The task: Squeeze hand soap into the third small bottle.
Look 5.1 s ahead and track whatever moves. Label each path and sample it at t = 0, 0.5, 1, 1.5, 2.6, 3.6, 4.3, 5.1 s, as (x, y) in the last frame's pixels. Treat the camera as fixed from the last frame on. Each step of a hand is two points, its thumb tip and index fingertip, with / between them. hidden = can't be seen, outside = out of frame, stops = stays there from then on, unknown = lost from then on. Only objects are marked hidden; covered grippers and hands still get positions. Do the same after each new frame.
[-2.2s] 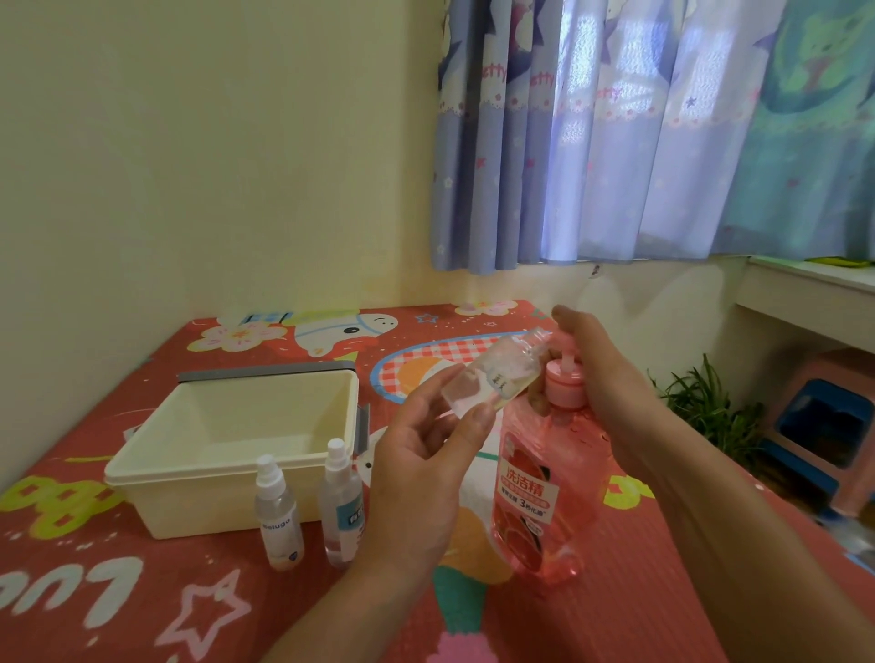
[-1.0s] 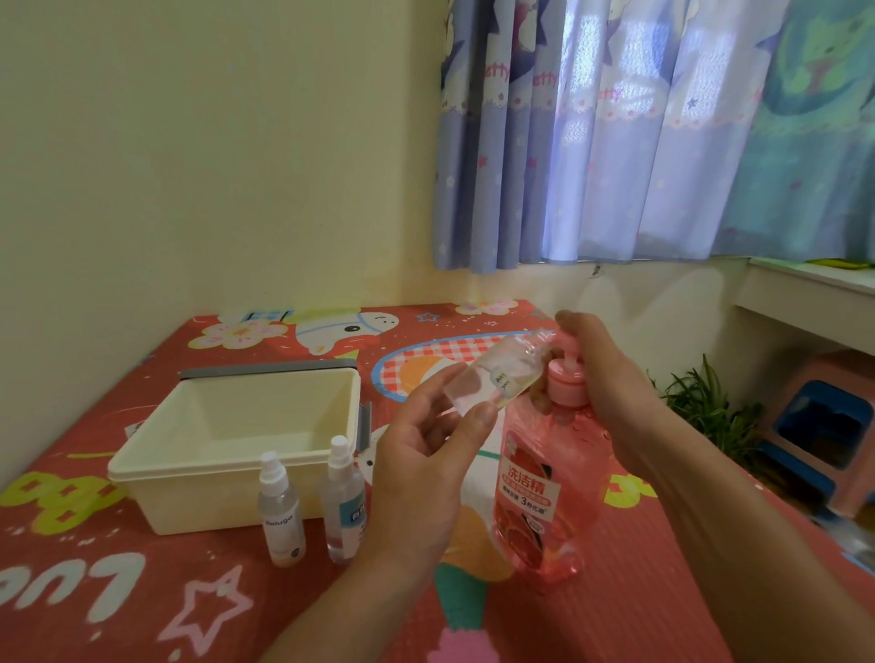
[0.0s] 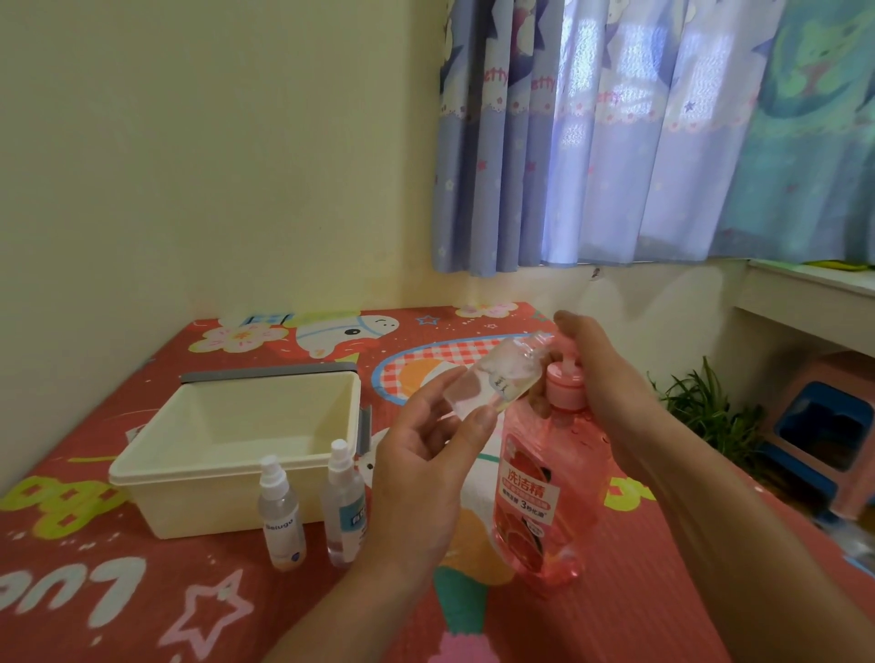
left hand: (496, 415)/(478, 367) (495, 419)/(480, 371) (504, 409)/(477, 369) (495, 416)/(476, 368) (494, 419)/(476, 369) (495, 417)/(478, 368) (487, 416)/(470, 376) (481, 418)/(469, 385)

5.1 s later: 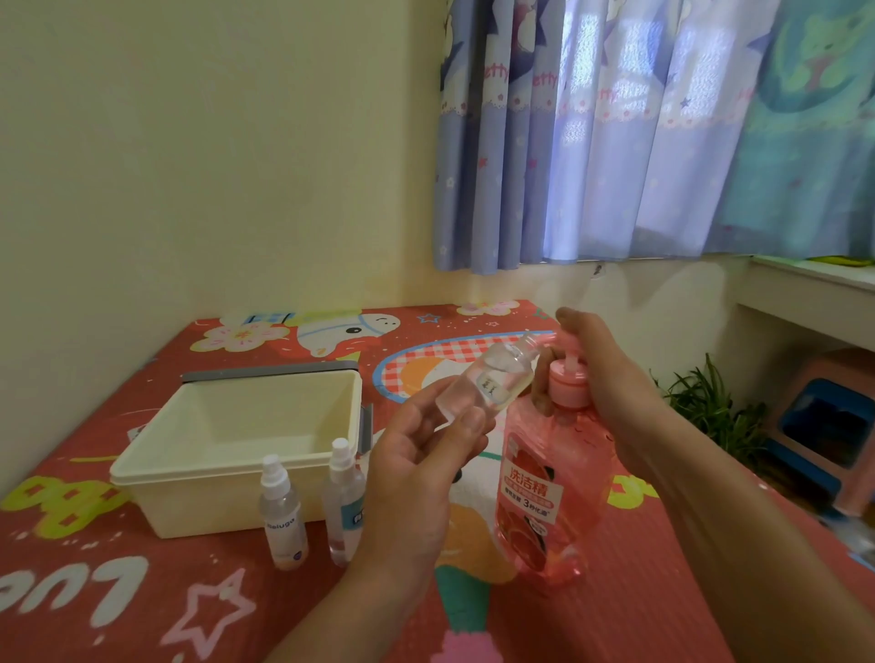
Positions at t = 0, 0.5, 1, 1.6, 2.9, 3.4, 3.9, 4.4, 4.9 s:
small clear plastic bottle: (488, 380) (486, 381) (487, 382) (488, 382) (488, 381) (490, 382) (491, 383) (494, 384) (508, 393)
left hand: (484, 417)/(472, 384) (481, 416)/(469, 382) (483, 419)/(471, 383) (487, 414)/(470, 383) (488, 411)/(468, 381) (483, 417)/(471, 383) (492, 412)/(471, 381) (481, 414)/(475, 380) (484, 420)/(505, 401)

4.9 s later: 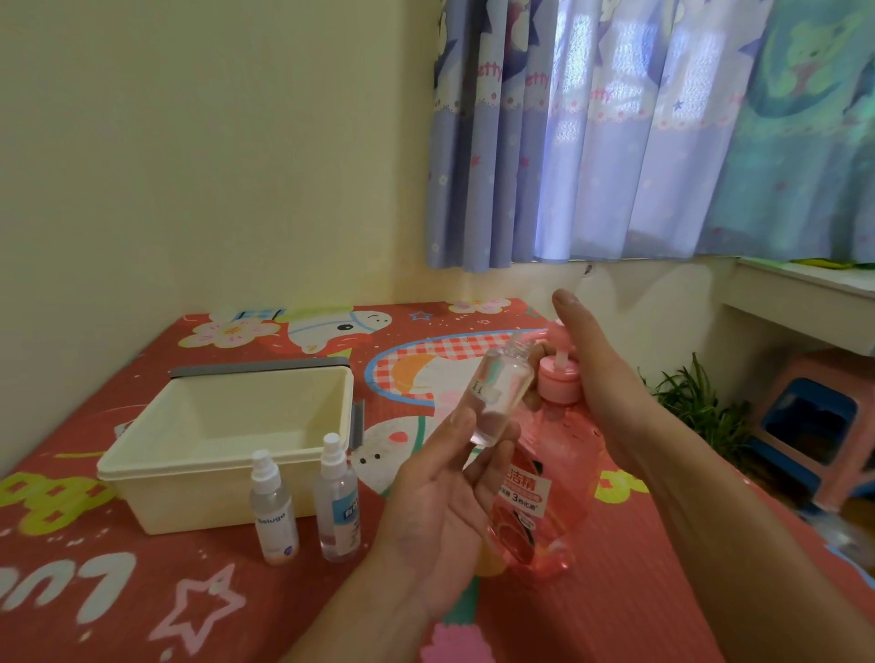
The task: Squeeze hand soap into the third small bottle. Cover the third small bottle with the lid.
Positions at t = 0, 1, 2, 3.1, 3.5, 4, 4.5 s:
small clear plastic bottle: (498, 388) (456, 411) (410, 419) (372, 570) stops
white spray cap with tube: hidden hidden hidden outside outside (282, 516) (238, 456)
left hand: (474, 415)/(495, 396) (433, 438)/(465, 419) (383, 443)/(422, 428) outside outside/(345, 644) (294, 507)/(303, 477) (231, 440)/(240, 413)
right hand: (549, 293)/(527, 376) (515, 313)/(530, 293) (382, 447)/(402, 398) (355, 600)/(365, 539) (357, 604)/(364, 545) (351, 598)/(362, 539) (349, 598)/(362, 540)

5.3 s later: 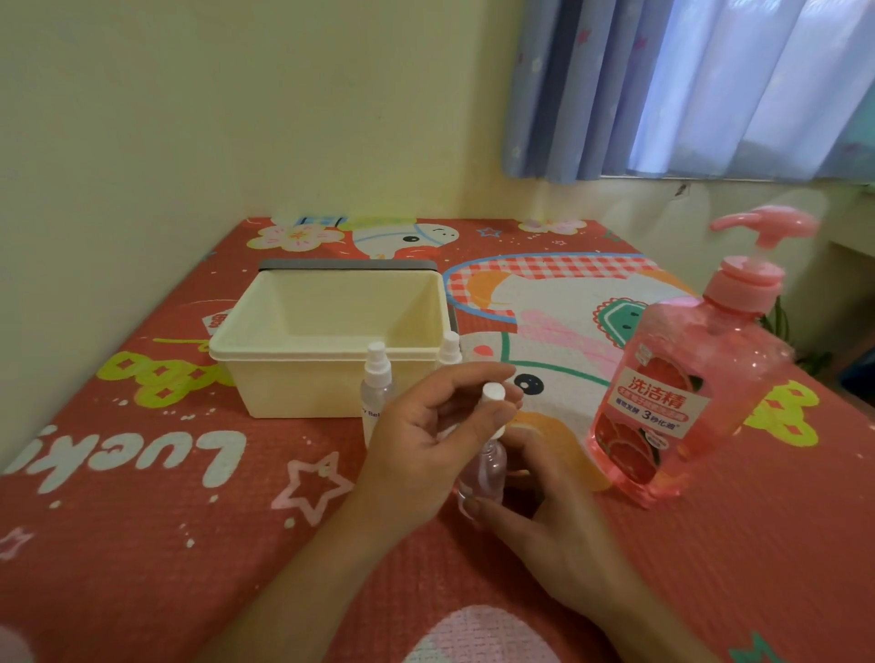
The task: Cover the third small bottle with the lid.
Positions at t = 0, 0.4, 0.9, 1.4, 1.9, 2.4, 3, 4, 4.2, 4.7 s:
small clear plastic bottle: (483, 474) (482, 475) (485, 483) (485, 485) (483, 492) (485, 497) stops
white spray cap with tube: (492, 409) (479, 407) (484, 418) (491, 420) (487, 434) (489, 442) (486, 441) (483, 445) (488, 444) (483, 439)
left hand: (509, 401)/(516, 365) (487, 405)/(491, 376) (488, 418)/(495, 390) (498, 435)/(504, 403) (489, 453)/(497, 413) (506, 462)/(508, 430) (495, 463)/(511, 426) (494, 460)/(497, 422) (494, 457)/(503, 430) (507, 452)/(509, 438)
right hand: (466, 497)/(473, 437) (466, 501)/(473, 442) (469, 506)/(474, 441) (469, 507)/(472, 446) (463, 516)/(469, 451) (459, 517)/(469, 470) (458, 520)/(473, 476) stops

